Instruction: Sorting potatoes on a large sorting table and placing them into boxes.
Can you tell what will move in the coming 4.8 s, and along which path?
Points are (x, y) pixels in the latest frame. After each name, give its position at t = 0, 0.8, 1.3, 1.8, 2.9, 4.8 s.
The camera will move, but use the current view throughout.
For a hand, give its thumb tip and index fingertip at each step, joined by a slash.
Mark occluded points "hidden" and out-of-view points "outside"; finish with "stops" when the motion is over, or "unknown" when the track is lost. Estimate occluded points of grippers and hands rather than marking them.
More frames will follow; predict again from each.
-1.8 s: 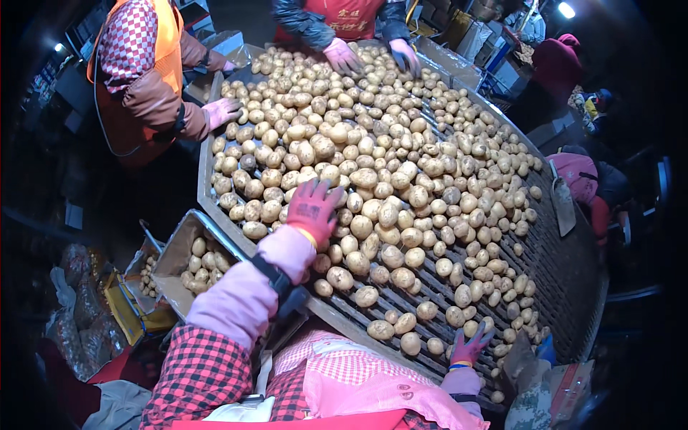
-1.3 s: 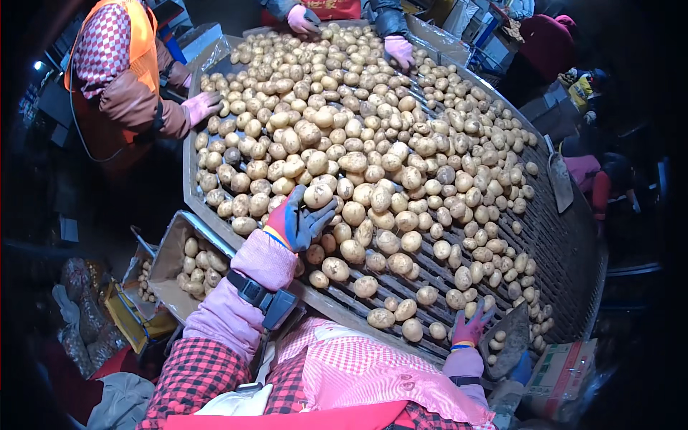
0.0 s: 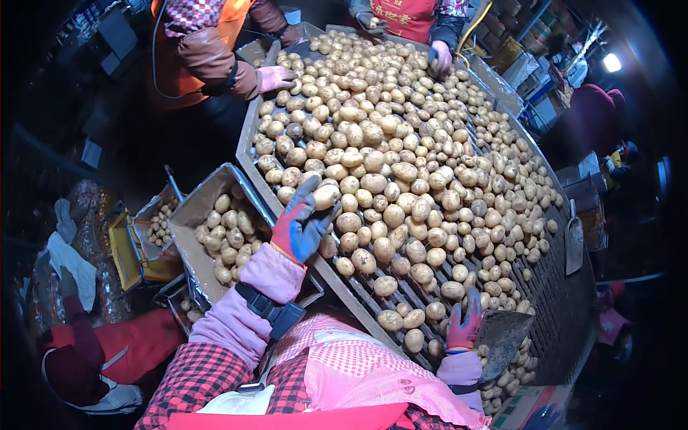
oval potato with a dark blemish: (326, 197) (273, 207) (164, 291) (211, 393) hidden hidden
left hand: (309, 198)/(314, 178) (248, 212)/(272, 201) (149, 299)/(162, 287) (196, 388)/(208, 387) (188, 276)/(172, 265) (231, 258)/(227, 249)
right hand: (456, 308)/(470, 291) (435, 292)/(441, 275) (438, 261)/(439, 245) (424, 228)/(421, 213) (448, 272)/(454, 257) (325, 220)/(323, 219)

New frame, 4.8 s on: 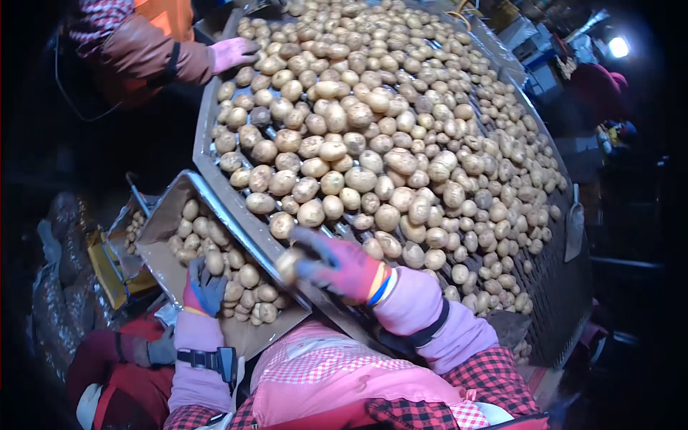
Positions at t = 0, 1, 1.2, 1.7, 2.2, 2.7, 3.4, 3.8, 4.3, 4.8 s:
large round potato: (289, 264) (334, 248) (321, 243) (326, 241) (315, 262) (198, 255) hidden hidden hidden hidden
large yellow potato: hidden (427, 242) (427, 242) (435, 241) (340, 259) (200, 233) hidden hidden hidden hidden
oval speckled potato: hidden hidden hidden hidden hidden hidden (305, 314) (241, 286) hidden hidden
round pale potato: hidden hidden hidden hidden hidden hidden (358, 289) (355, 292) (339, 300) (260, 302)
left hand: (212, 269)/(208, 256) (307, 216)/(353, 220) (299, 227)/(333, 221) (292, 217)/(330, 212) (293, 216)/(341, 217) (186, 228)/(201, 209) (301, 287)/(322, 293) (237, 277)/(244, 261) (325, 278)/(350, 277) (234, 281)/(270, 278)
right hand: (312, 242)/(309, 232) (414, 231)/(426, 208) (446, 187)/(461, 166) (418, 229)/(430, 199) (403, 224)/(405, 204) (455, 283)/(462, 265) (364, 291)/(364, 268) (359, 309)/(356, 274) (398, 286)/(426, 244) (409, 244)/(417, 218)

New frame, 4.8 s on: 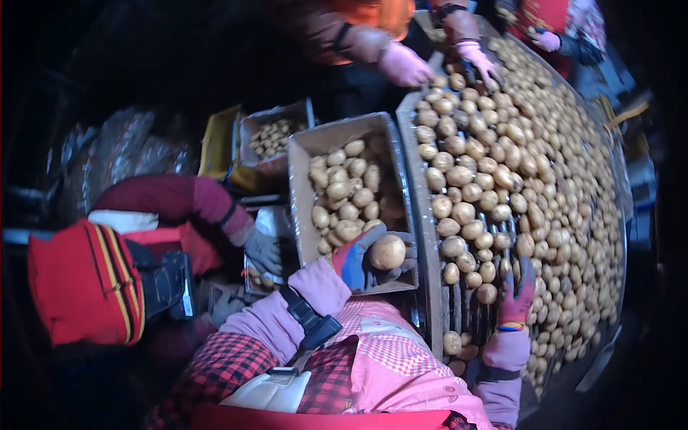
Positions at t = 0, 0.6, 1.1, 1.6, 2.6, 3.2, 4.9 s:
round pale potato: (387, 252) (472, 285) hidden hidden hidden hidden hidden
muddy green scoop: (517, 405) (517, 405) (517, 405) (517, 405) (532, 309) (556, 291) (587, 288)
handful of small potatoes: (487, 409) (487, 409) (487, 409) (487, 409) (513, 312) (494, 269) (474, 278)
left hand: (378, 221)/(408, 237) (477, 270)/(486, 286) (454, 231)/(476, 214) (453, 214)/(475, 200) (504, 273)/(503, 294) (507, 238)/(518, 255) (476, 244)/(495, 268)
right hand: (509, 276)/(524, 259) (448, 294)/(474, 257) (488, 339)/(483, 330) (452, 423)/outside (490, 380)/(512, 380) (517, 365)/(537, 369) (466, 303)/(493, 280)

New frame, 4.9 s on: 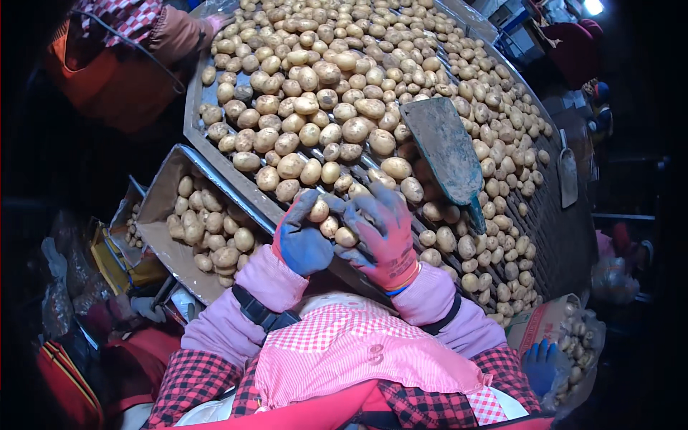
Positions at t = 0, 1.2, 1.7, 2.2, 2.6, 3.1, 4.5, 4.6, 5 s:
muddy green scoop: (444, 150) (444, 150) (444, 150) (444, 150) (444, 150) (444, 150) (287, 145) (316, 130) (322, 159)
handful of small potatoes: (331, 224) (310, 200) (316, 204) (318, 204) (316, 202) (305, 203) (230, 265) (226, 277) (238, 311)
left hand: (305, 194)/(343, 198) (296, 176)/(325, 167) (305, 187)/(328, 171) (308, 185)/(329, 170) (304, 181)/(330, 170) (300, 182)/(322, 171) (207, 254)/(218, 233) (205, 271)/(217, 249) (219, 308)/(230, 291)
right hand: (342, 251)/(348, 213) (336, 232)/(344, 183) (424, 266)/(451, 249) (475, 263)/(481, 252) (450, 267)/(460, 254) (450, 270)/(460, 258) (356, 188)/(340, 200) (356, 183)/(342, 190) (348, 196)/(337, 197)

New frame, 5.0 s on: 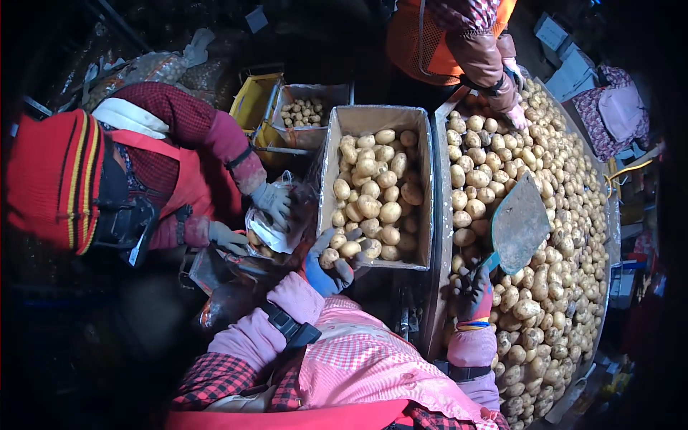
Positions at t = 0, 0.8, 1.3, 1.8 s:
muddy green scoop: (519, 227) (526, 198) (570, 309) outside
left hand: (330, 230)/(358, 230) (292, 111)/(313, 104) (469, 212)/(481, 230) (495, 367)/(489, 377)
right hand: (485, 265)/(472, 259) (479, 276)/(472, 269) (447, 333)/(466, 313) (391, 414)/(400, 410)

